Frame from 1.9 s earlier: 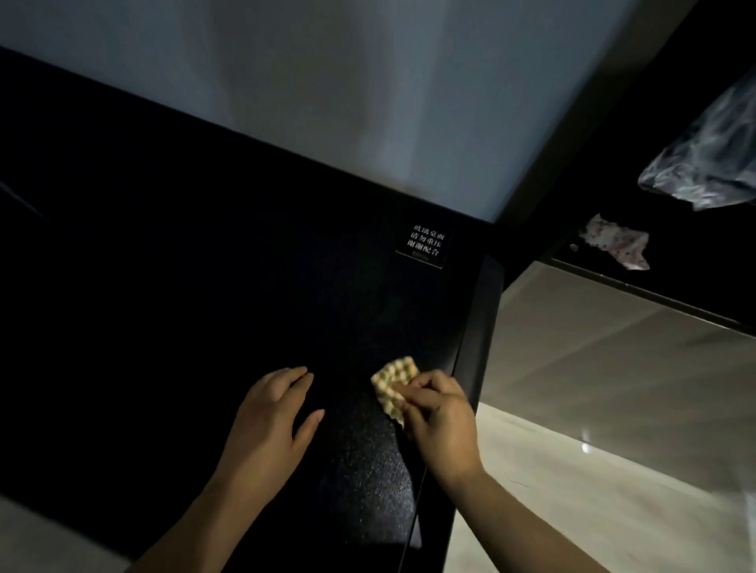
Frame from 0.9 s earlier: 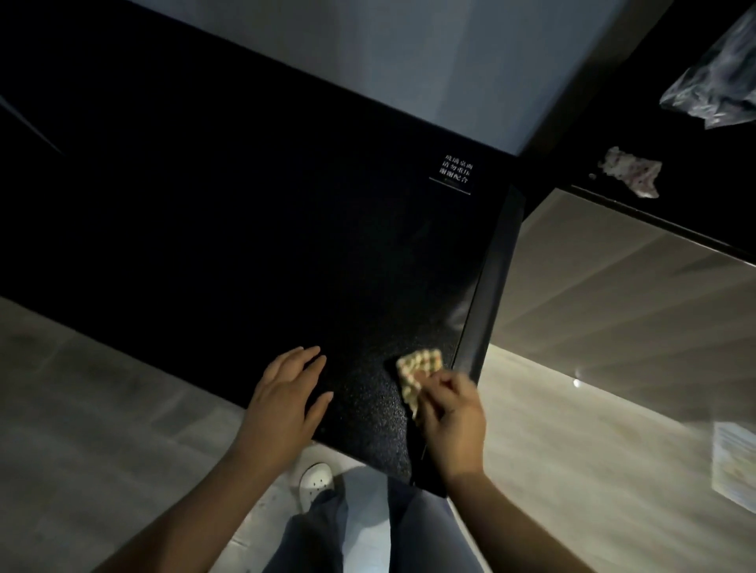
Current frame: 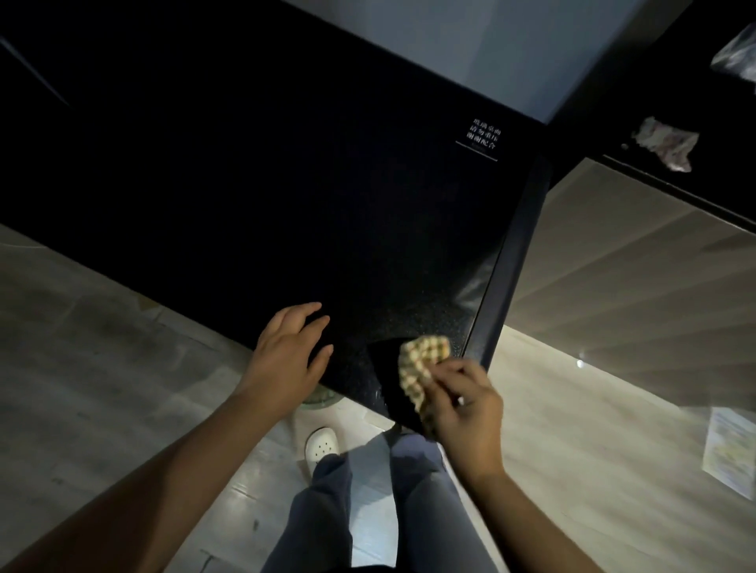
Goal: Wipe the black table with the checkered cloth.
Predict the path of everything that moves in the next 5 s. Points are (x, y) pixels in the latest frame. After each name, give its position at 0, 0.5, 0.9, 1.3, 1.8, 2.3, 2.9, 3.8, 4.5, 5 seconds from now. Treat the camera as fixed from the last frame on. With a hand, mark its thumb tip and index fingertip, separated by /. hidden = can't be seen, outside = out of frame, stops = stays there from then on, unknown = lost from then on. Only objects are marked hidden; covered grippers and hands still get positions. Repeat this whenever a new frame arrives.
yellow checkered cloth: (421, 365) (514, 187) (514, 128) (471, 106) (485, 117) (479, 130) (466, 158) (393, 300) (394, 336) (374, 382)
left hand: (327, 345)/(322, 316) (386, 245)/(381, 220) (410, 191)/(385, 175) (409, 189)/(387, 171) (410, 189)/(388, 170) (408, 190)/(386, 171) (406, 189)/(386, 171) (318, 307)/(304, 288) (311, 333)/(295, 302) (310, 339)/(295, 304)
right hand: (425, 378)/(420, 365) (518, 182)/(519, 176) (520, 121)/(523, 116) (470, 108)/(470, 107) (486, 119)/(487, 116) (479, 130)/(478, 125) (468, 154)/(467, 150) (407, 310)/(392, 297) (400, 340)/(392, 326) (382, 400)/(375, 380)

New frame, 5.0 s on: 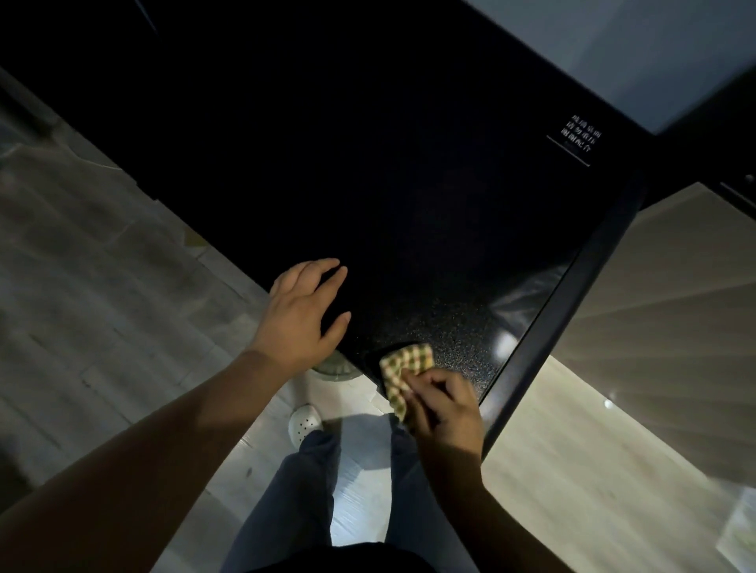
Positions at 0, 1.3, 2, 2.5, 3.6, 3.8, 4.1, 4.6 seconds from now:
yellow checkered cloth: (404, 373) (601, 96) (526, 138) (532, 132) (506, 162) (468, 210) (482, 196) (436, 257)
left hand: (348, 312)/(340, 273) (458, 167)/(441, 151) (458, 167)/(441, 149) (456, 168)/(441, 150) (416, 196)/(407, 179) (367, 227)/(354, 204) (360, 227)/(352, 200) (358, 229)/(351, 200)
right hand: (409, 394)/(405, 371) (606, 87)/(608, 85) (529, 145)/(524, 140) (533, 138)/(533, 132) (503, 177)/(504, 164) (471, 224)/(469, 205) (480, 202)/(482, 192) (437, 264)/(435, 249)

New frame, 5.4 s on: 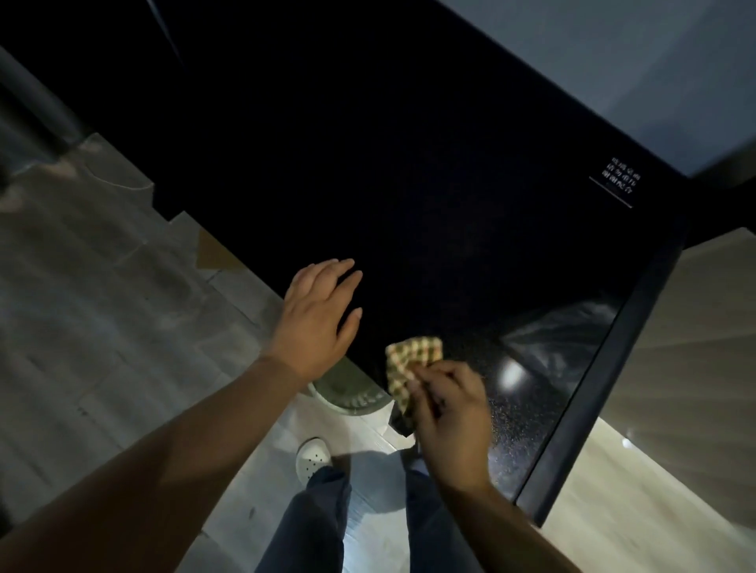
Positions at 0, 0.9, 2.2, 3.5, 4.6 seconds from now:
yellow checkered cloth: (410, 366) (600, 178) (582, 116) (499, 190) (476, 228)
left hand: (356, 306)/(353, 275) (478, 194)/(459, 176) (481, 194)/(467, 165) (433, 203)/(428, 185) (426, 214)/(424, 185)
right hand: (414, 383)/(411, 364) (609, 172)/(610, 170) (582, 128)/(579, 135) (499, 209)/(496, 197) (475, 237)/(478, 228)

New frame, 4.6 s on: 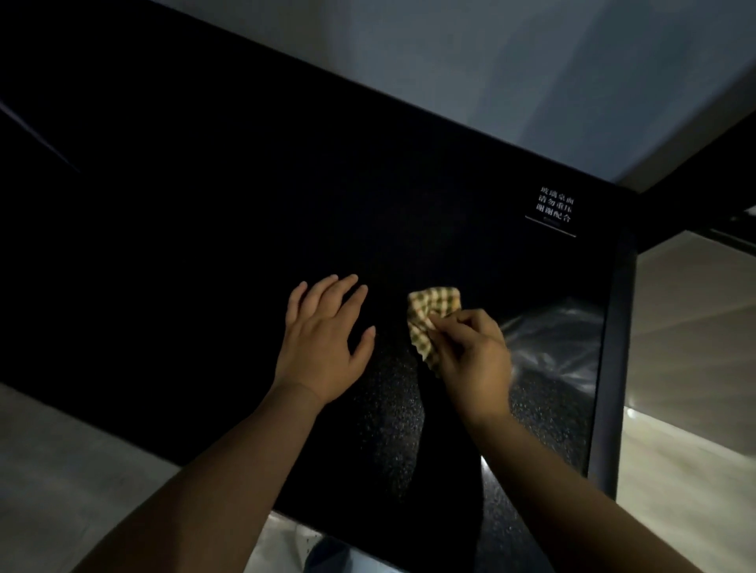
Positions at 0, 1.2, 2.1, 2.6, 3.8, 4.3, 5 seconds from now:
yellow checkered cloth: (430, 319) (419, 380) (358, 557) (450, 340) (480, 130) (454, 144) (424, 189)
left hand: (372, 324)/(360, 285) (278, 404)/(265, 367) (281, 410)/(269, 367) (325, 323)/(318, 288) (336, 237)/(327, 218) stops
right hand: (431, 330)/(432, 317) (422, 388)/(419, 368) (365, 568)/(354, 562) (458, 345)/(458, 333) (476, 131)/(486, 132) (455, 146)/(461, 145) (423, 201)/(425, 193)

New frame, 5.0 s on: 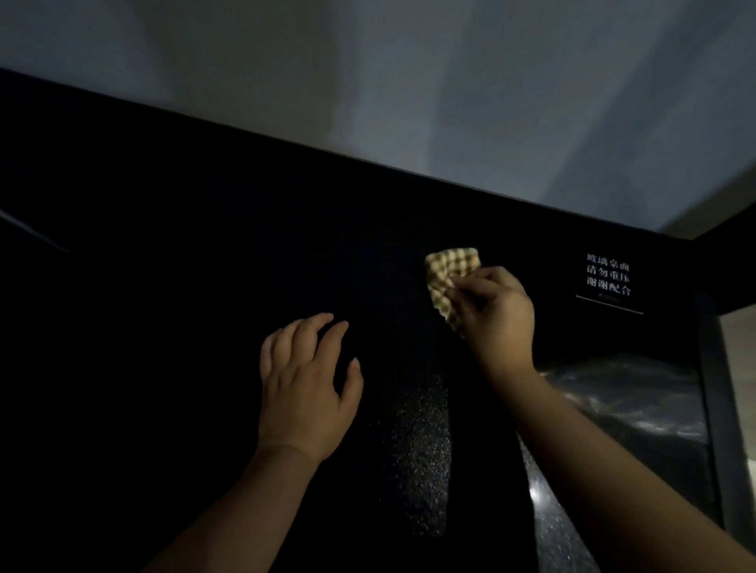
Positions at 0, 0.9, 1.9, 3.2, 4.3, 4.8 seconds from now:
yellow checkered cloth: (449, 279) (417, 436) outside (467, 424) (432, 195) (432, 213)
left hand: (352, 360)/(341, 327) (350, 358)/(340, 324) (270, 548)/(279, 484) (309, 407)/(304, 377) (317, 326)/(308, 296) (317, 325)/(309, 294)
right hand: (450, 293)/(451, 283) (422, 453)/(418, 440) outside (472, 424)/(475, 408) (432, 204)/(443, 212) (429, 223)/(438, 222)

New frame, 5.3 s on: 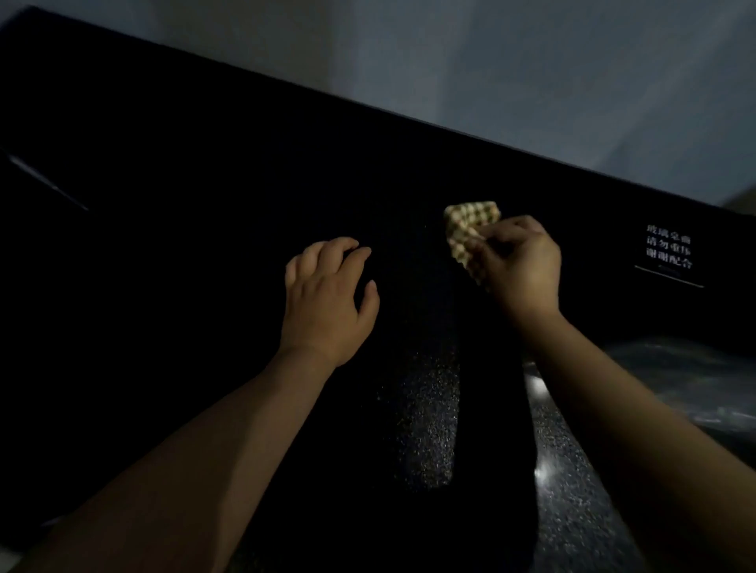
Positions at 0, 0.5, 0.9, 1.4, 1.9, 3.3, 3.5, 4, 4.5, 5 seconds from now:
yellow checkered cloth: (469, 233) (421, 349) (423, 338) (439, 398) (383, 552) (475, 237) (477, 174) (456, 142) (421, 182) (412, 197)
left hand: (370, 281)/(362, 250) (354, 317)/(357, 290) (321, 408)/(315, 367) (308, 424)/(304, 378) (306, 447)/(302, 399) (319, 281)/(302, 250) (318, 279)/(303, 249) (318, 269)/(305, 243) stops
right hand: (471, 237)/(474, 235) (432, 366)/(429, 358) (430, 358)/(426, 342) (438, 411)/(442, 390) (387, 568)/(386, 550) (479, 236)/(482, 225) (477, 168)/(486, 168) (456, 152)/(461, 153) (422, 195)/(426, 194) (407, 207)/(416, 207)

